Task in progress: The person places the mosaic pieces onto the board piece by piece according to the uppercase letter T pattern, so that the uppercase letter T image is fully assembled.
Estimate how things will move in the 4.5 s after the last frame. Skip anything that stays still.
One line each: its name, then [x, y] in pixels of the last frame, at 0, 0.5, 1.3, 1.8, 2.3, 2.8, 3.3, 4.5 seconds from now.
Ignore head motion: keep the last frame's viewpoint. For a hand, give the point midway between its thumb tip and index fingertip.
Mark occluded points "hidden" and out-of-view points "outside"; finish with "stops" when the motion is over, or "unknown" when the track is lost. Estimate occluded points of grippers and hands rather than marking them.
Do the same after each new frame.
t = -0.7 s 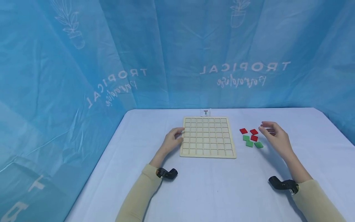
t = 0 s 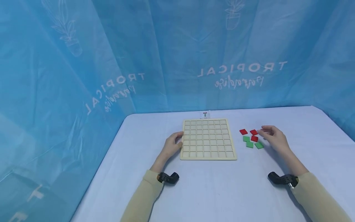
red square mosaic tile: [254, 132] [253, 132] [254, 123] [225, 118] [203, 120] [199, 127] stops
right hand: [256, 129] [250, 128] [251, 122] [223, 117] [201, 119] [196, 125] [196, 125] [252, 125]

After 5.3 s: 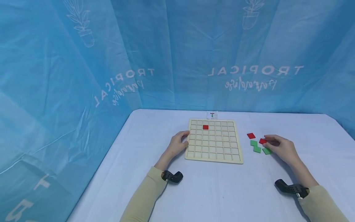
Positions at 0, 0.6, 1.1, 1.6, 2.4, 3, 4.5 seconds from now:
red square mosaic tile: [262, 141] [245, 119] [217, 118] [213, 125] [212, 128] stops
right hand: [260, 140] [243, 118] [214, 117] [210, 123] [209, 126] [222, 114] [247, 132]

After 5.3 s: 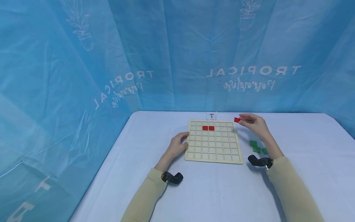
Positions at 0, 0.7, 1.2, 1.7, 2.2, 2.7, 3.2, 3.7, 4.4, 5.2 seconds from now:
red square mosaic tile: [237, 120] [219, 123] [218, 128] stops
green square mosaic tile: [265, 151] [265, 151] [265, 151] [265, 151] [265, 151] [265, 151] [265, 151] [265, 150] [262, 127] [217, 121]
right hand: [235, 118] [216, 122] [214, 127] [215, 126] [234, 118] [264, 136] [264, 147] [262, 148] [259, 126] [215, 120]

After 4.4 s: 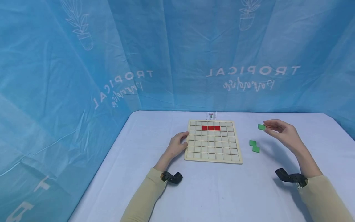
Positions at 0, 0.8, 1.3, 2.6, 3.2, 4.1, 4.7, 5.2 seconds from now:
green square mosaic tile: [262, 127] [217, 121] [212, 126] [211, 133] stops
green square mosaic tile: [256, 149] [256, 149] [256, 149] [256, 149] [256, 149] [255, 149] [256, 149] [257, 128]
right hand: [259, 126] [215, 120] [210, 125] [209, 129] [243, 116] [252, 145] [252, 147] [253, 127]

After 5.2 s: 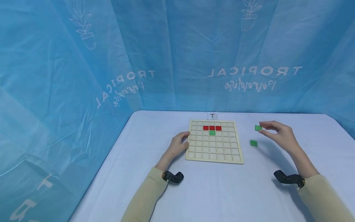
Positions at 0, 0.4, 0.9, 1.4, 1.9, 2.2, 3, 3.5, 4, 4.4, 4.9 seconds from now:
green square mosaic tile: [258, 128] [234, 124] [218, 127] [212, 133] [213, 137] stops
right hand: [254, 127] [232, 123] [214, 126] [210, 131] [209, 136] [208, 137] [214, 125] [252, 126] [254, 137] [252, 142] [251, 142]

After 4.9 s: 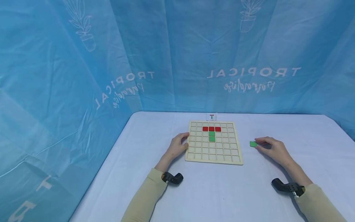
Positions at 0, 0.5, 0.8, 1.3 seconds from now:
green square mosaic tile: [253, 144] [253, 128] [239, 126] [219, 129]
right hand: [251, 143] [251, 128] [238, 124] [218, 127]

